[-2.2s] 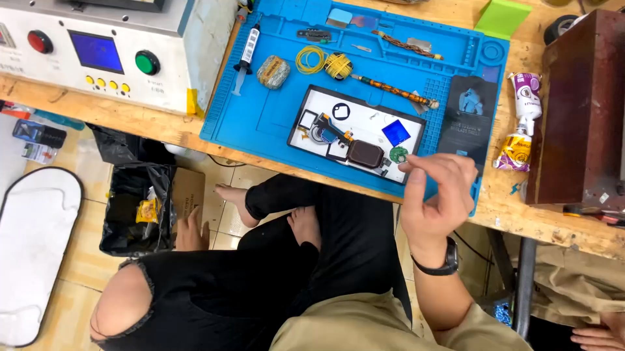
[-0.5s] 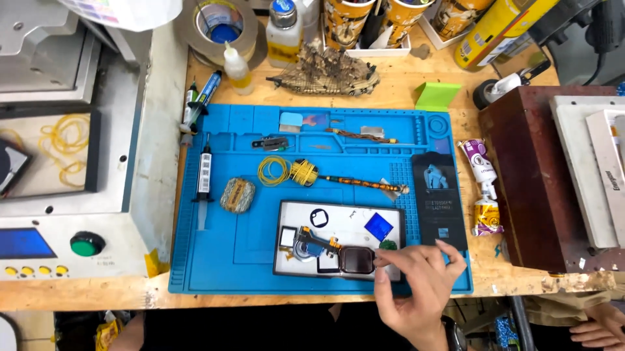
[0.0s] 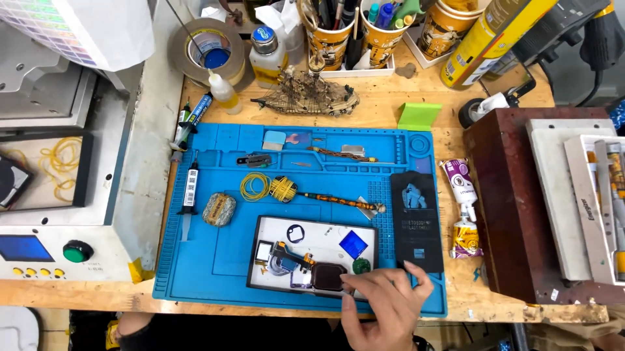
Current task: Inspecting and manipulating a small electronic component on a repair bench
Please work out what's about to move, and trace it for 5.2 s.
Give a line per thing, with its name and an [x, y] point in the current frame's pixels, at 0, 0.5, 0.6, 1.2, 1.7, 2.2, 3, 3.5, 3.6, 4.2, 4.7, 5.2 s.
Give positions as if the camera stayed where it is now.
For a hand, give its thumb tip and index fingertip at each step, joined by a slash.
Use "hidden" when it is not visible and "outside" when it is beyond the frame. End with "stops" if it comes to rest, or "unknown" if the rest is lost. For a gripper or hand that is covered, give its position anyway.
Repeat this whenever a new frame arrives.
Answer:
small component wrapped in yellow rubber bands: [283, 189] [283, 189] [283, 189] [286, 198] [280, 191] [294, 191] [303, 169] [302, 177] [303, 178] [300, 181] [301, 178] [328, 154]
right hand: [350, 288]/[342, 281] [352, 297]/[346, 298] [357, 304]/[350, 306] [352, 308]/[348, 305] [368, 284]/[363, 278] [293, 198]/[292, 168] [312, 179]/[315, 158] [308, 189]/[308, 166] [308, 190]/[309, 169] [299, 196]/[301, 172] [300, 192]/[303, 173] [323, 171]/[323, 146]

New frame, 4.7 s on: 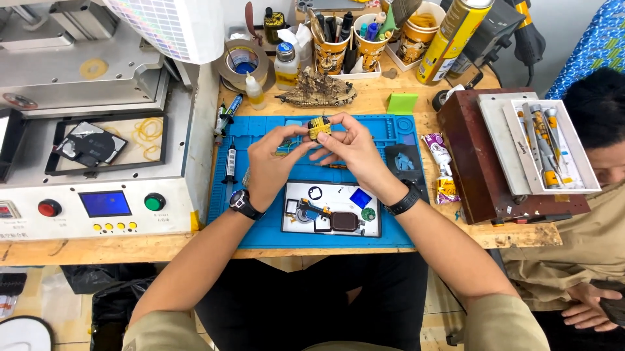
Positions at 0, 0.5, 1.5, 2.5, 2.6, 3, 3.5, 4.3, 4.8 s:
small component wrapped in yellow rubber bands: [318, 128] [336, 112] [313, 145] [310, 151] [309, 153] [307, 150] [327, 124] [325, 124] [302, 163]
left hand: [313, 143]/[307, 127] [305, 155]/[299, 147] [293, 124]/[291, 120] [294, 125]/[306, 121] [293, 124]/[305, 120] [293, 125]/[308, 120] [309, 137]/[311, 124] [304, 132]/[307, 141] [300, 129]/[298, 145]
right hand: [319, 135]/[320, 126] [335, 119]/[333, 106] [310, 150]/[309, 131] [307, 152]/[302, 136] [306, 153]/[302, 132] [308, 150]/[304, 136] [331, 123]/[328, 117] [332, 122]/[330, 114] [307, 162]/[302, 152]

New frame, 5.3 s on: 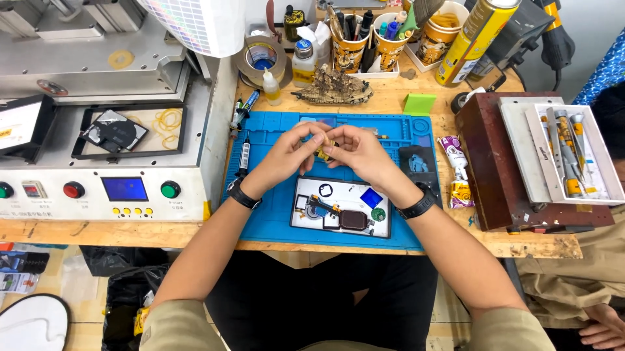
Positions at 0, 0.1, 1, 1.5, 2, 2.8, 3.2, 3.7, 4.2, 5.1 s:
small component wrapped in yellow rubber bands: [325, 148] [331, 143] [325, 149] [329, 150] [334, 127] [333, 130] [342, 121] [332, 128] [334, 126] [322, 139]
left hand: [320, 133]/[329, 139] [321, 137]/[327, 142] [312, 126]/[306, 148] [322, 144]/[327, 140] [323, 145]/[323, 134] [327, 146]/[332, 143] [326, 139]/[329, 135] [314, 132]/[315, 133] [320, 136]/[323, 140] [309, 130]/[320, 132]
right hand: [323, 149]/[322, 138] [326, 143]/[326, 131] [333, 141]/[326, 132] [324, 151]/[322, 141] [336, 128]/[336, 118] [331, 134]/[330, 119] [344, 120]/[344, 112] [340, 124]/[337, 116] [338, 127]/[335, 117] [324, 144]/[322, 128]

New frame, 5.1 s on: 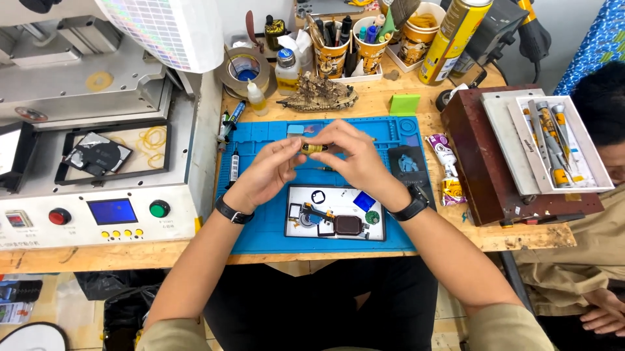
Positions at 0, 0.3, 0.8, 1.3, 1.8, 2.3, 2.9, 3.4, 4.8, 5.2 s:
left hand: [297, 140]/[310, 141] [303, 143]/[310, 139] [309, 151]/[311, 147] [301, 148]/[307, 144] [310, 152]/[311, 144] [308, 150]/[311, 141] [309, 152]/[307, 142] [305, 147]/[307, 139] [281, 162]/[284, 150] [285, 165]/[282, 159]
right hand: [313, 154]/[310, 138] [314, 151]/[305, 143] [319, 161]/[307, 141] [319, 157]/[310, 140] [317, 160]/[314, 138] [315, 157]/[317, 139] [309, 162]/[309, 136] [310, 162]/[308, 137] [318, 155]/[314, 143] [322, 145]/[314, 134]

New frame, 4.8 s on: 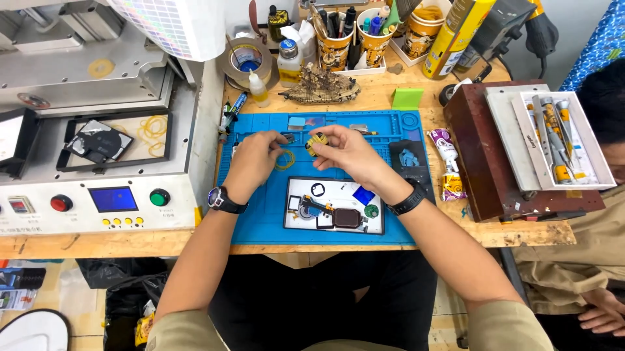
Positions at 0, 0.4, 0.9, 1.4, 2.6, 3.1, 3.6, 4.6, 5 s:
small component wrapped in yellow rubber bands: [316, 143] [320, 139] [319, 142] [322, 141] [319, 136] [313, 144] [312, 148] [325, 128] [327, 128]
left hand: [279, 152]/[283, 141] [283, 155]/[281, 149] [283, 148]/[282, 146] [279, 147]/[284, 142] [318, 113]/[316, 112] [315, 119]/[315, 118] [314, 121]/[315, 119] stops
right hand: [316, 145]/[312, 134] [320, 135]/[312, 125] [319, 142]/[319, 128] [321, 133]/[318, 130] [321, 136]/[320, 126] [317, 142]/[311, 133] [314, 146]/[309, 136] [327, 127]/[322, 115] [327, 126]/[323, 110]

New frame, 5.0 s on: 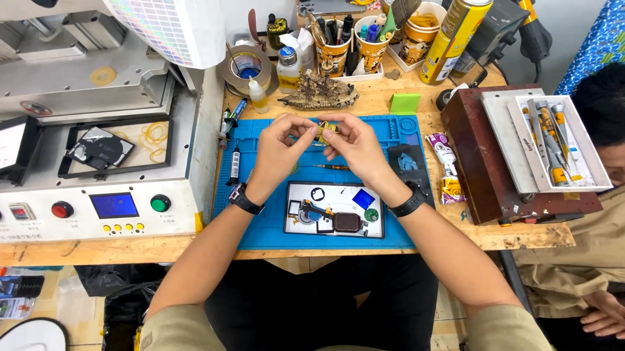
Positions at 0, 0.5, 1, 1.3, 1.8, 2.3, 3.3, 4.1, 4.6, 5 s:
small component wrapped in yellow rubber bands: [325, 133] [318, 143] [330, 127] [333, 121] [328, 124] [329, 123] [333, 119] [325, 138] [331, 122] [342, 111]
left hand: [316, 128]/[314, 123] [311, 124]/[312, 123] [317, 129]/[317, 127] [323, 135]/[321, 134] [320, 132]/[318, 131] [321, 131]/[318, 130] [312, 127]/[306, 139] [321, 132]/[326, 121] [318, 134]/[327, 129] [315, 129]/[320, 139]
right hand: [325, 131]/[321, 115] [318, 143]/[314, 127] [329, 127]/[327, 115] [336, 120]/[336, 109] [327, 128]/[327, 115] [331, 126]/[332, 114] [342, 118]/[340, 109] [322, 140]/[322, 128] [334, 123]/[331, 114] [350, 110]/[346, 104]

